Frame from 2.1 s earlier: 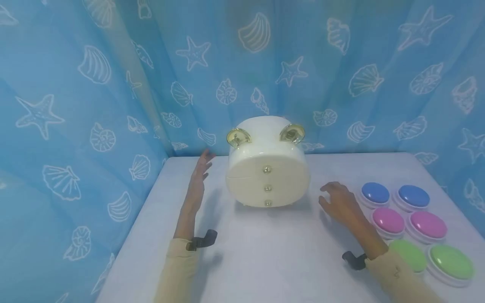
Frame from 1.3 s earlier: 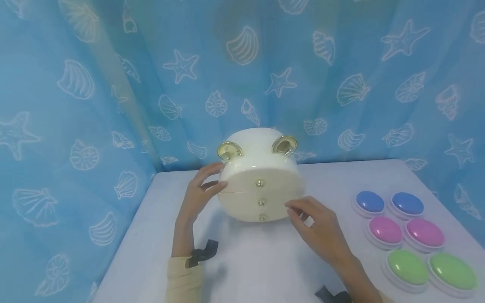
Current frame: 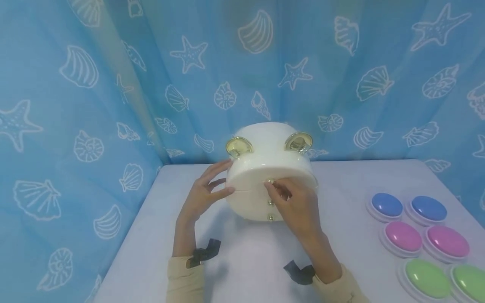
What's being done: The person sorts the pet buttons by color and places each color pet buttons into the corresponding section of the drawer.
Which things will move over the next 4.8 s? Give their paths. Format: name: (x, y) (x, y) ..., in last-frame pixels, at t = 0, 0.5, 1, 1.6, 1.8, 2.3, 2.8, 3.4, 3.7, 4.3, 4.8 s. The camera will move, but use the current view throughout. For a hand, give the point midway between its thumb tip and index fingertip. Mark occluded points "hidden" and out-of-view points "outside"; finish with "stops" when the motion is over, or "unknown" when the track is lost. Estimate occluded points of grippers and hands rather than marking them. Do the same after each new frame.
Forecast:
cream arched drawer with gold knob: (269, 178) (270, 177) (271, 179) (272, 185) (271, 186) (273, 189) (273, 192) (273, 195) (274, 197) (273, 201) (273, 203)
right hand: (272, 186) (271, 185) (272, 188) (273, 194) (274, 196) (274, 201) (274, 206) (275, 211) (275, 213) (275, 217) (275, 221)

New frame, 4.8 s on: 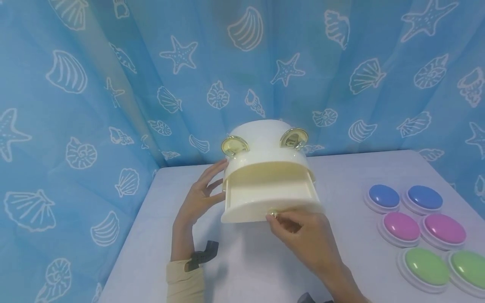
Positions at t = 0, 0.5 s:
right hand: (273, 219) (291, 236)

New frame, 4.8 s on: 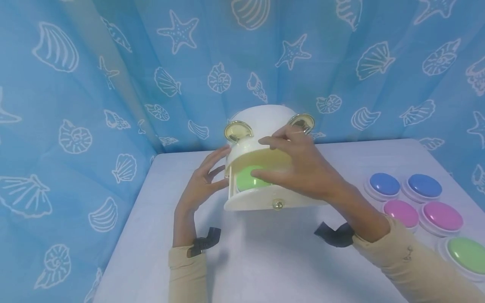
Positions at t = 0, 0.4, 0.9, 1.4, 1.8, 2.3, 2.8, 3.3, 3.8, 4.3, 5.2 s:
green pet button: (467, 255) (467, 255) (467, 255) (467, 255) (470, 254) (472, 254) (469, 246) (466, 239) (425, 203) (392, 182) (336, 163)
right hand: (261, 159) (288, 164) (332, 181) (371, 197) (414, 218) (456, 237) unknown

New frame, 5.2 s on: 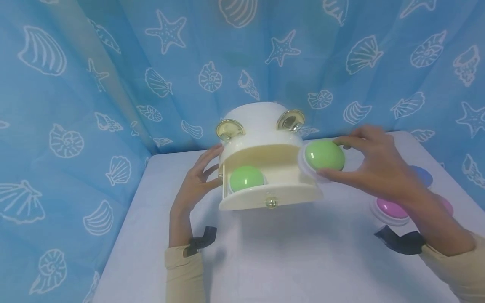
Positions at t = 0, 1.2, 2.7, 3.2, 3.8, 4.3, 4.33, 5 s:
cream arched drawer with gold knob: (271, 190) (271, 190) (268, 184) (267, 178) (266, 173) (266, 168) (266, 167) (265, 163)
green pet button: (323, 158) (284, 171) (283, 152) stops
right hand: (327, 160) (300, 161) (272, 198) (271, 192) (271, 186) (270, 179) (270, 178) (269, 173)

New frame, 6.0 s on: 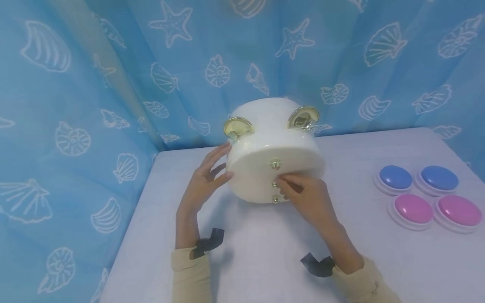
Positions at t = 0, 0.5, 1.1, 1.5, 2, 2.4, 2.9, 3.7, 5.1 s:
cream rectangular drawer with gold knob: (274, 183) (275, 184) (276, 185) (278, 191) (281, 196) (281, 200) (282, 204) (283, 208) (284, 211)
right hand: (280, 181) (276, 186) (277, 193) (279, 202) (282, 210) (284, 217) (286, 224) (287, 232) (418, 206)

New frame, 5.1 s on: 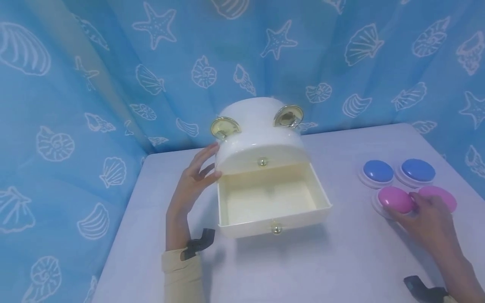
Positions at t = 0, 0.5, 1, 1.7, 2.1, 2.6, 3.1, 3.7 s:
pink pet button: (395, 201) (395, 202) (387, 191) (338, 182) (289, 188) (259, 192) (247, 194) (245, 206)
right hand: (398, 198) (403, 198) (394, 189) (341, 180) (293, 186) (262, 188) (254, 190) (285, 189)

